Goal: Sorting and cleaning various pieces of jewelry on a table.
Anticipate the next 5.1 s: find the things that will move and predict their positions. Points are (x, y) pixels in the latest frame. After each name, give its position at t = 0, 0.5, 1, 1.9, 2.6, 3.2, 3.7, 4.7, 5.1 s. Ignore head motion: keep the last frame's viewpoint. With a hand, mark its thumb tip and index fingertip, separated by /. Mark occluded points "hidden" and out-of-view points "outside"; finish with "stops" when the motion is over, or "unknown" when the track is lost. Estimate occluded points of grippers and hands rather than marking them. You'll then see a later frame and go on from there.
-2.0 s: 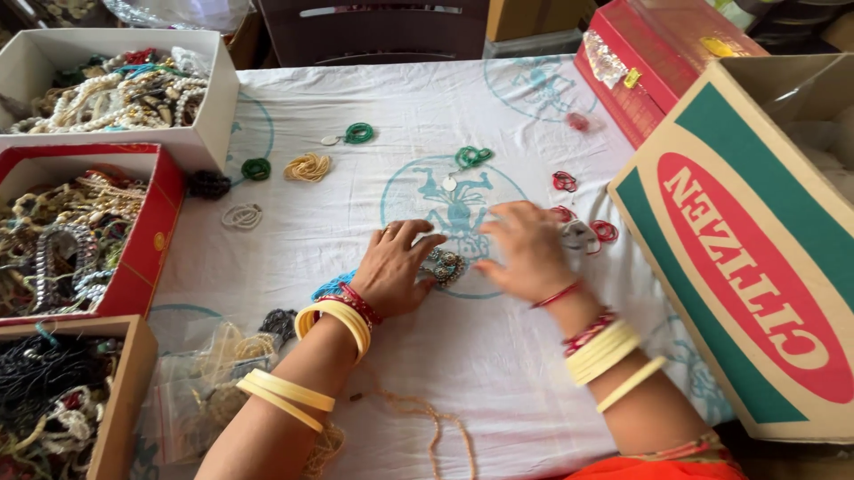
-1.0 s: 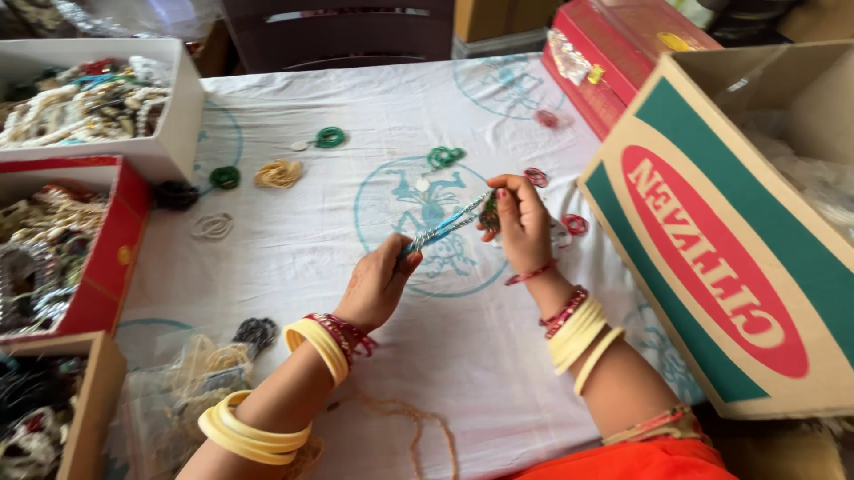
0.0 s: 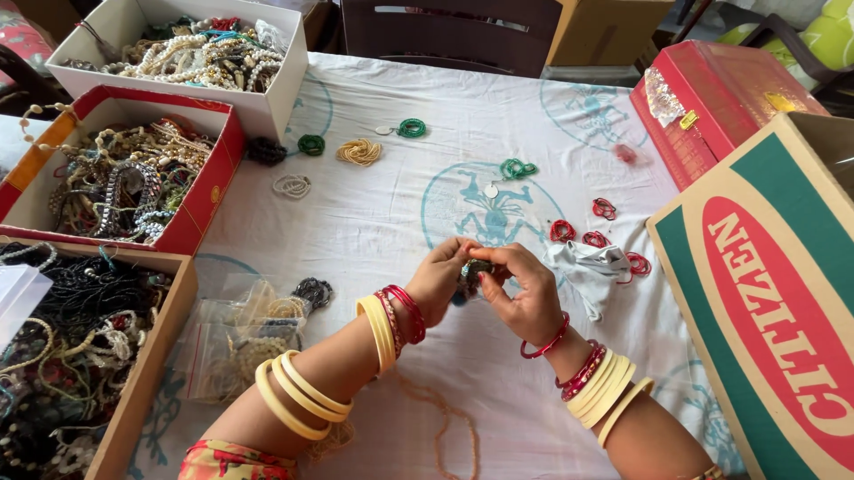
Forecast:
blue beaded necklace with ornate pendant: (472, 276) (459, 278) (360, 197) hidden (249, 233) stops
thin beige bead necklace: (443, 411) (443, 411) (443, 411) (443, 411) (443, 411) (443, 411) (450, 279) (469, 254) (481, 266)
small white cleaning cloth: (588, 271) (588, 271) (588, 271) (588, 271) (588, 271) (588, 271) (588, 271) (581, 265) (534, 252)
left hand: (465, 237)/(477, 246) (449, 234)/(475, 251) (375, 203)/(377, 192) (258, 219)/(253, 209) (406, 341)/(433, 302) (438, 363)/(459, 337) (455, 266)/(446, 257) (413, 231)/(406, 227) (445, 261)/(441, 256)
right hand: (483, 276)/(475, 254) (476, 282)/(460, 271) (483, 279)/(480, 238) (480, 277)/(475, 238) (488, 270)/(479, 244) (487, 267)/(477, 252) (462, 289)/(463, 256) (563, 269)/(571, 226) (546, 247)/(537, 230)

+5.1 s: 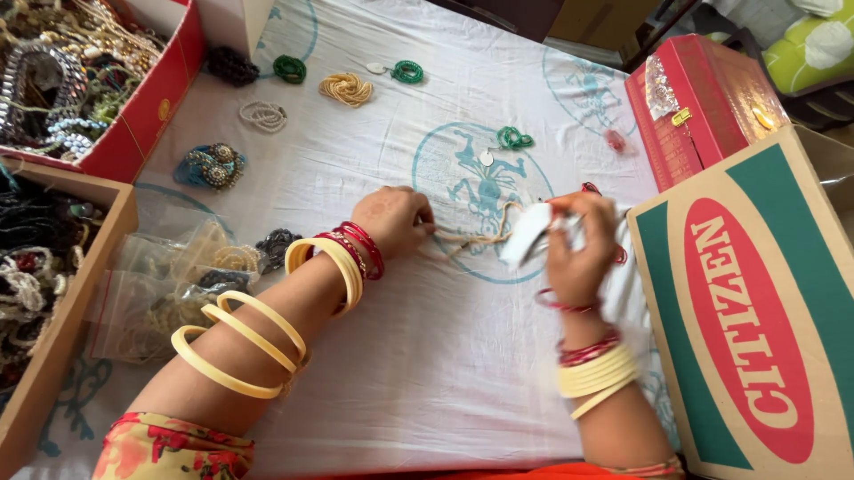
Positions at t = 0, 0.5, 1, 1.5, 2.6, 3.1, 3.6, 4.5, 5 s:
thin beige bead necklace: (470, 239) (509, 214) (464, 231) hidden hidden (433, 208) (403, 192) (522, 241) (460, 256)
small white cleaning cloth: (530, 232) (464, 242) (525, 226) (459, 231) (461, 243) (507, 237) (518, 243) (521, 243) (502, 223)
left hand: (430, 229)/(424, 222) (419, 235)/(414, 227) (411, 213)/(406, 210) (431, 236)/(423, 234) (436, 241)/(430, 236) (363, 176)/(356, 177) (461, 246)/(480, 203) (505, 253)/(506, 239) (420, 209)/(410, 206)
right hand: (541, 229)/(538, 210) (463, 263)/(445, 233) (521, 233)/(519, 214) (464, 265)/(458, 239) (468, 266)/(467, 246) (509, 251)/(513, 235) (516, 248)/(524, 235) (517, 249)/(522, 236) (495, 235)/(498, 219)

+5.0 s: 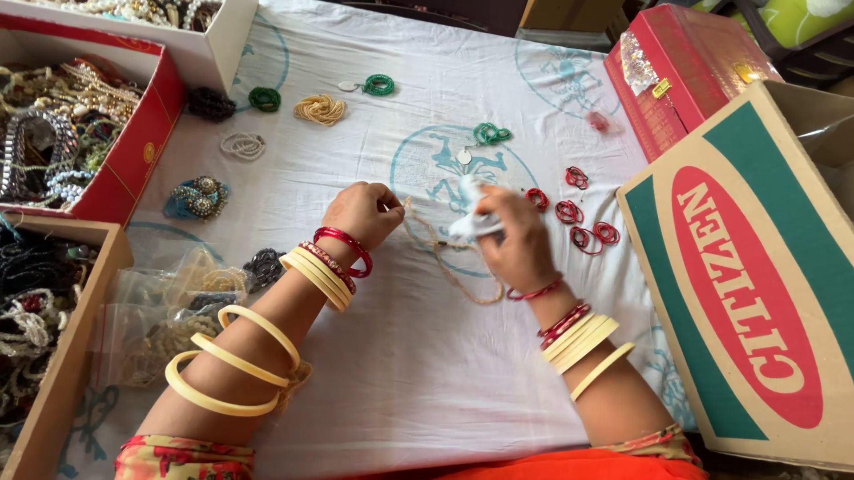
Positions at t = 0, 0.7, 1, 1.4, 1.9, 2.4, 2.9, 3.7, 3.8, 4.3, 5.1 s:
thin beige bead necklace: (447, 253) (422, 222) (442, 228) (424, 247) (441, 240) (512, 247) (430, 234) (418, 237) (420, 234) (431, 237) (429, 239)
small white cleaning cloth: (475, 216) (488, 223) (492, 214) (447, 230) (499, 227) (428, 233) (483, 221) (459, 219) (468, 221) (473, 213) (480, 211)
left hand: (402, 213)/(393, 211) (367, 208)/(342, 200) (409, 253)/(395, 255) (407, 255)/(391, 251) (397, 248)/(369, 247) (401, 252)/(389, 244) (383, 235)/(358, 233) (383, 242)/(366, 236) (376, 236)/(357, 232) (390, 250)/(381, 245) (384, 252)/(367, 247)
right hand: (476, 230)/(475, 213) (491, 249)/(480, 243) (492, 228)/(479, 199) (462, 262)/(439, 237) (498, 243)/(496, 233) (444, 271)/(419, 253) (492, 246)/(483, 239) (476, 254)/(458, 248) (481, 251)/(468, 246) (478, 247)/(471, 232) (491, 240)/(477, 227)

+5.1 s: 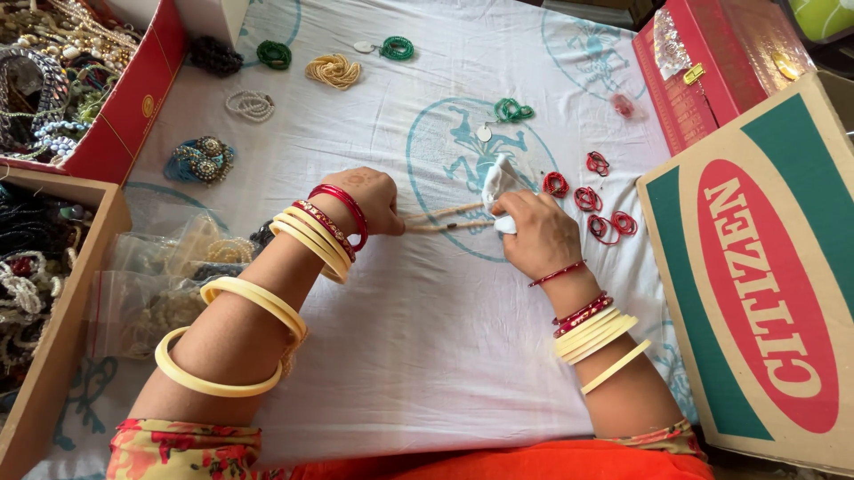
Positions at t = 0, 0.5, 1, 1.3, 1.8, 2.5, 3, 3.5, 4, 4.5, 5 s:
thin beige bead necklace: (446, 219) (498, 215) (449, 221) (446, 216) (475, 200) (430, 214) (437, 211) (457, 211) (470, 215) (463, 205) (479, 204)
small white cleaning cloth: (500, 193) (435, 215) (492, 192) (500, 195) (441, 206) (489, 198) (523, 239) (535, 254) (534, 226) (477, 242) (524, 218)
left hand: (398, 230)/(380, 222) (418, 240)/(403, 225) (405, 235)/(389, 228) (395, 222)/(376, 215) (405, 237)/(397, 228) (375, 219)/(360, 211) (377, 215)/(366, 197) (424, 211)/(408, 189) (426, 195)/(418, 187) (457, 207)/(454, 192) (443, 188)/(443, 174)
right hand: (509, 224)/(496, 210) (457, 263)/(437, 237) (500, 227)/(493, 215) (510, 224)/(506, 214) (459, 246)/(444, 227) (519, 230)/(503, 216) (517, 244)/(524, 233) (523, 234)/(532, 228) (521, 220)/(535, 204) (468, 235)/(472, 201) (509, 204)/(521, 191)

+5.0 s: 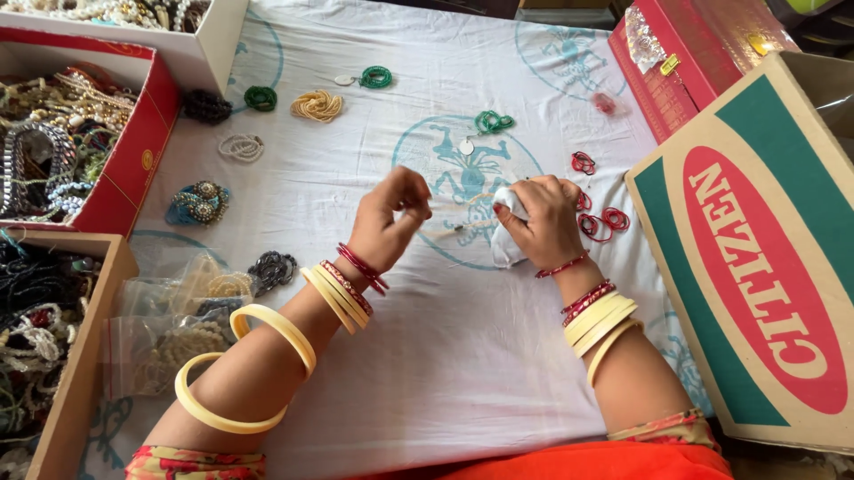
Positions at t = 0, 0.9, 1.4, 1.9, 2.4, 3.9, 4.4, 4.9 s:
thin beige bead necklace: (462, 216) (482, 240) (480, 246) (476, 286) (468, 271) (452, 239) (499, 241) (379, 183)
small white cleaning cloth: (508, 224) (511, 228) (509, 232) (494, 241) (502, 237) (505, 249) (533, 219) (550, 228)
left hand: (424, 205)/(422, 191) (484, 258)/(461, 278) (489, 274)/(468, 281) (477, 262)/(459, 261) (477, 273)/(463, 238) (474, 258)/(463, 200) (495, 282)/(479, 275) (346, 156)/(371, 168)
right hand: (491, 212)/(503, 198) (489, 219)/(496, 209) (483, 226)/(496, 210) (477, 239)/(481, 224) (486, 231)/(494, 215) (475, 248)/(479, 232) (510, 207)/(519, 191) (540, 199)/(544, 194)

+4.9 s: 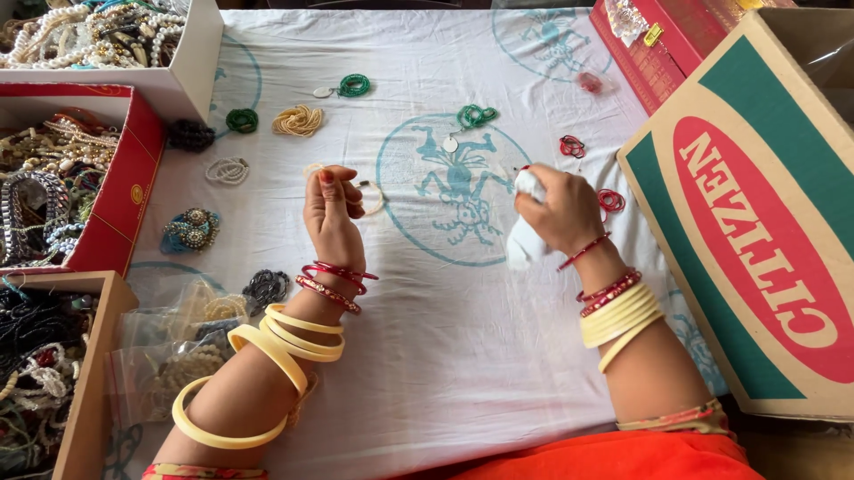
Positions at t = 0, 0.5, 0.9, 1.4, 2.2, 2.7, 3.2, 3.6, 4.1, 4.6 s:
thin beige bead necklace: (358, 195) (391, 187) (382, 204) (392, 209) (454, 248) (450, 238) (429, 199) (437, 221) (425, 216) (436, 228)
small white cleaning cloth: (526, 220) (540, 246) stops
left hand: (321, 172)/(349, 180) (399, 191)/(405, 191) (450, 235)/(445, 233) (442, 227)/(441, 231) (447, 234)/(458, 243) (439, 236)/(446, 231) (426, 216)/(429, 194) (439, 231)/(442, 233) (430, 223)/(435, 214) (444, 235)/(446, 245)
right hand: (523, 190)/(528, 185) (468, 233)/(474, 203) (475, 250)/(432, 202) (447, 242)/(440, 249) (471, 211)/(465, 219) (450, 230)/(460, 228) (433, 252)/(440, 244) (449, 225)/(461, 222) (441, 244)/(440, 234) (440, 233)/(446, 220)

